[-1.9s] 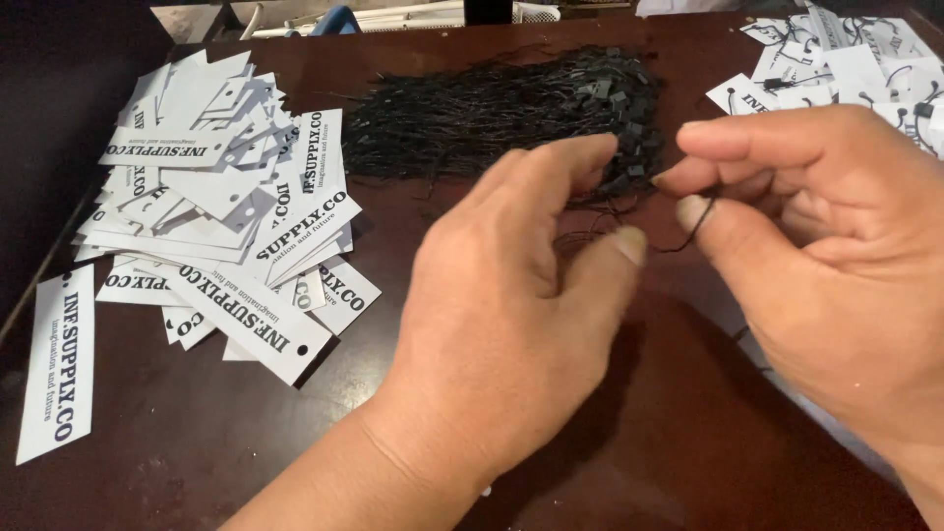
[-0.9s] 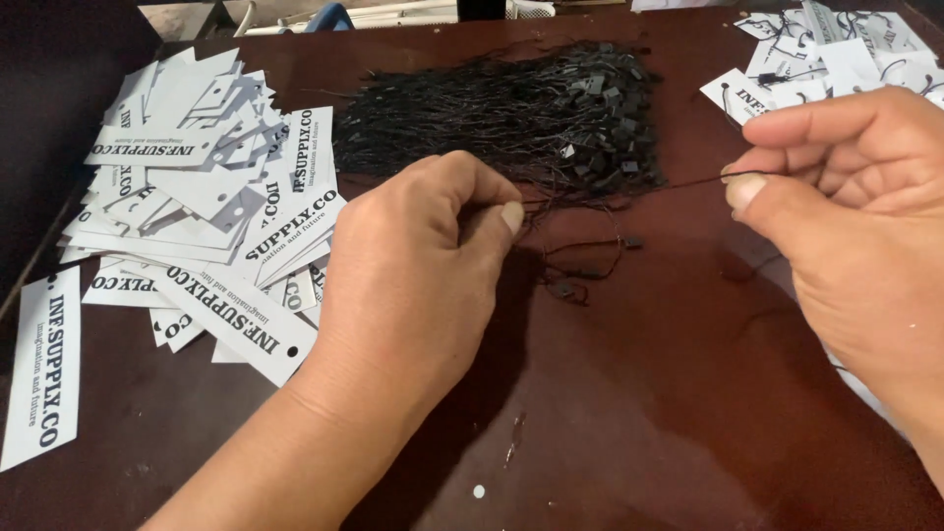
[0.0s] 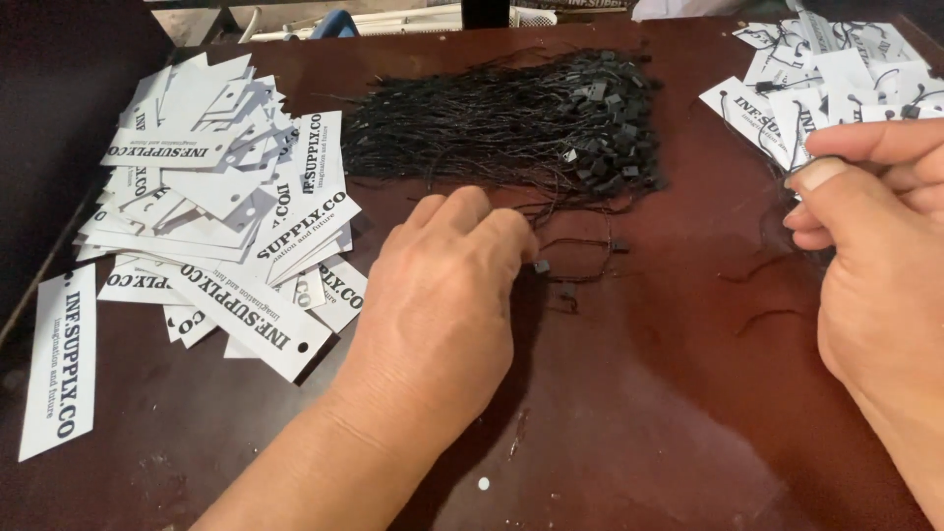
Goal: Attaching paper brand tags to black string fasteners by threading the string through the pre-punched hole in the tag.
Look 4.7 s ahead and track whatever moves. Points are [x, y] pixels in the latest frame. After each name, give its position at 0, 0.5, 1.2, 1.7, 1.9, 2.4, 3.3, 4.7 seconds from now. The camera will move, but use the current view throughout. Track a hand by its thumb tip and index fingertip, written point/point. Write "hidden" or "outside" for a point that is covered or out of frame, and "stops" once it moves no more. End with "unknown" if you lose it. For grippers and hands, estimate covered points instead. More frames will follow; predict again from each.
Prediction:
left hand: [475, 274]/[514, 266] [504, 217]/[511, 201] [422, 175]/[420, 148] [454, 205]/[467, 194] [476, 223]/[486, 212] [485, 231]/[491, 226] [567, 224]/[563, 259] [546, 235]/[556, 240]
right hand: [820, 159]/[828, 142] [754, 215]/[729, 147] [711, 173]/[706, 155] [637, 253]/[613, 219] [625, 261]/[605, 244] [683, 225]/[668, 205] [777, 159]/[792, 97] [636, 203]/[617, 226]

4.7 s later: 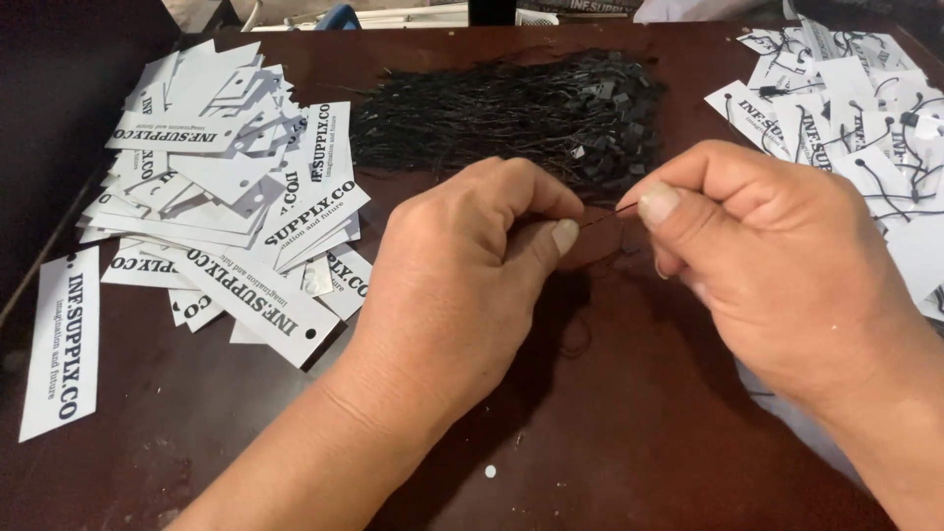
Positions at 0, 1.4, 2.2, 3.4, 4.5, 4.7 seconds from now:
white paper brand tag: [223, 176] [223, 176] [223, 176] hidden [181, 186] [222, 167]
black string fastener: [608, 215] hidden [594, 267] [589, 267] [596, 261] [597, 261]
left hand: [559, 225]/[568, 230] [581, 224]/[593, 218] [518, 185]/[511, 153] [255, 186]/[190, 163] [213, 172]/[201, 173] [237, 157]/[222, 166]
right hand: [645, 197]/[626, 220] [659, 206]/[652, 144] [619, 241]/[615, 250] [621, 248]/[620, 261] [630, 243]/[624, 257] [632, 240]/[627, 258]

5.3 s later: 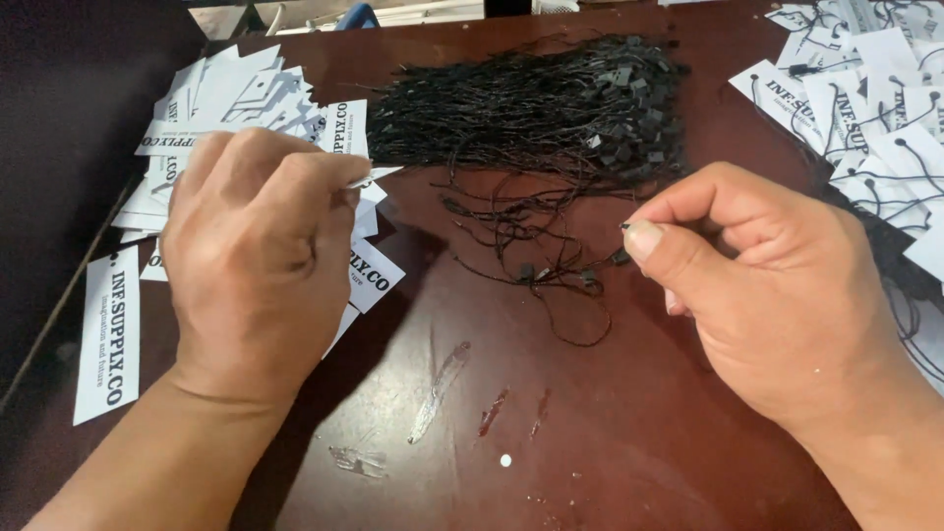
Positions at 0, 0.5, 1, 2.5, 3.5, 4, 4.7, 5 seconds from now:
white paper brand tag: [369, 176] [633, 168] [737, 146] [704, 178] [716, 172] [701, 167] [682, 202] [687, 200]
black string fastener: [614, 260] [681, 196] [735, 236] hidden hidden [724, 249] [724, 195] hidden
left hand: [336, 173]/[359, 174] [600, 188]/[614, 178] [703, 186]/[746, 176] [708, 220]/[737, 188] [698, 221]/[740, 192] [692, 212]/[730, 183] [651, 243]/[712, 189] [665, 242]/[722, 191]
right hand: [641, 231]/[640, 246] [699, 198]/[685, 209] [746, 170]/[748, 185] [737, 191]/[741, 207] [734, 203]/[728, 228] [745, 191]/[737, 203] [738, 190]/[737, 202] [731, 200]/[726, 213]

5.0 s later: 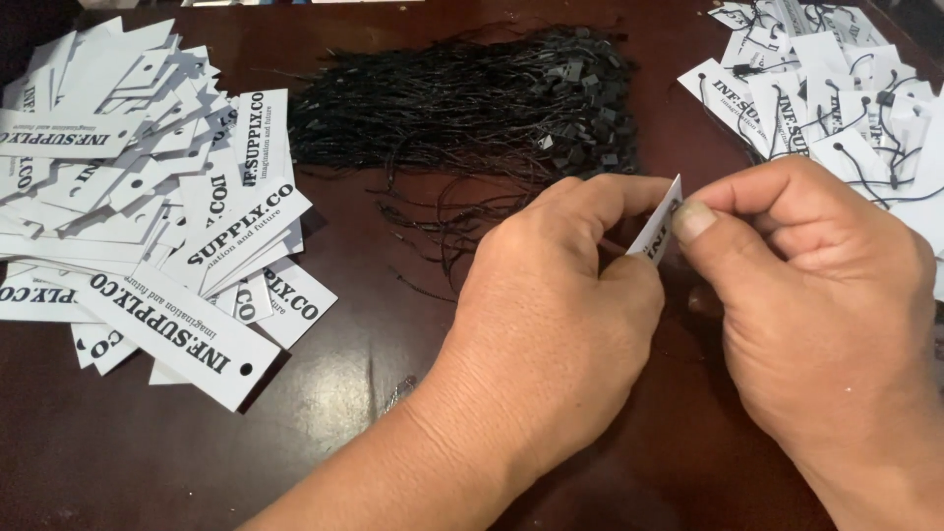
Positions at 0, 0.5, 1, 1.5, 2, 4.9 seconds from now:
white paper brand tag: [656, 224] [667, 213] [707, 339] [747, 379] [677, 297] hidden
left hand: [628, 262]/[682, 203] [644, 256]/[695, 200] [651, 231]/[666, 233] [656, 218]/[630, 256] [619, 189]/[604, 226] [759, 350]/[735, 353]
right hand: [689, 210]/[685, 224] [690, 205]/[697, 213] [679, 212]/[671, 225] [690, 218]/[654, 246] [680, 255]/[657, 235] unknown

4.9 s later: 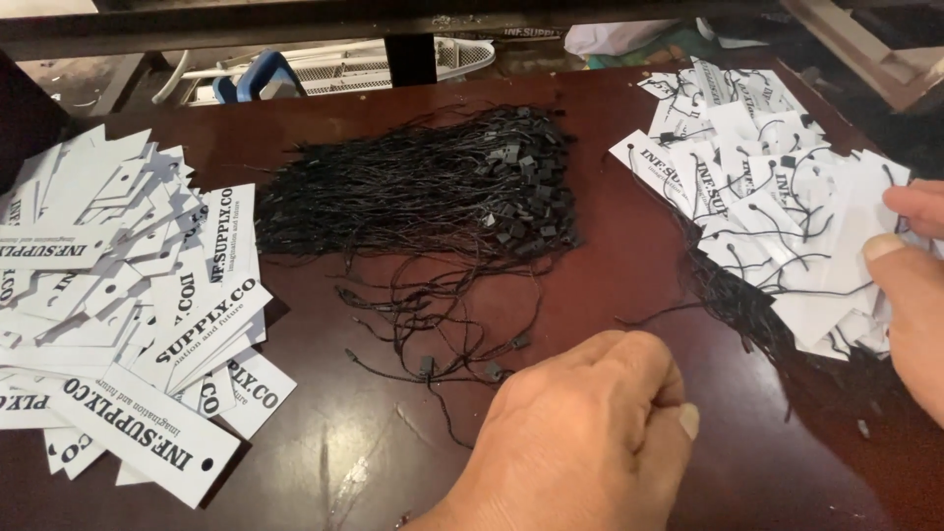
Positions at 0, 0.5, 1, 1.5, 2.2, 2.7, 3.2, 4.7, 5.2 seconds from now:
white paper brand tag: hidden [838, 258] [810, 269] stops
black string fastener: [516, 342] [516, 342] [516, 342] [516, 342] [463, 358] [513, 342] [554, 312] [488, 350] hidden
left hand: [678, 418]/[658, 421] [679, 413]/[654, 417] [676, 394]/[654, 413] [406, 227]/[406, 249] [338, 280]/[336, 289] [371, 300]/[366, 304] [541, 331]/[559, 314] [424, 299]/[429, 253] [492, 383]/[524, 236]

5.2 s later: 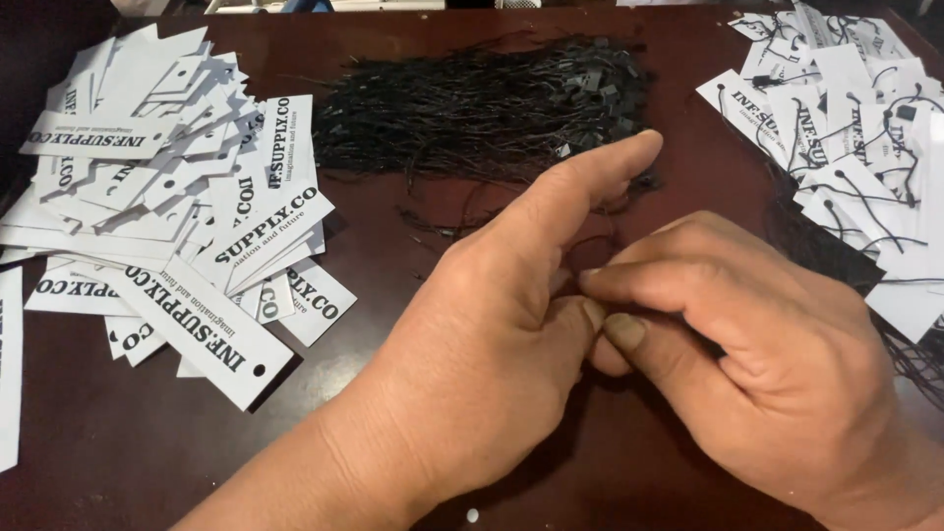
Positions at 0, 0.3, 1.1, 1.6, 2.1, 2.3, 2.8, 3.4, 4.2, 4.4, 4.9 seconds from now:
black string fastener: hidden hidden [633, 266] [634, 272] [629, 277] [627, 279] [623, 283] [629, 280] [637, 278] stops
left hand: [587, 310]/[647, 147] [590, 306]/[637, 165] [635, 284]/[623, 252] [611, 268]/[612, 286] [641, 279]/[580, 328] [642, 280]/[563, 343] [597, 220]/[563, 281] [242, 164]/[167, 146] [175, 100]/[167, 124] [171, 136]/[169, 109] [181, 144]/[191, 112]
right hand: [608, 303]/[592, 280] [606, 325]/[599, 283] [661, 269]/[661, 250] [654, 274]/[653, 258] [619, 287]/[638, 280] [619, 297]/[639, 298] [647, 268]/[654, 269] [666, 255]/[672, 262] [678, 242]/[679, 252] stops

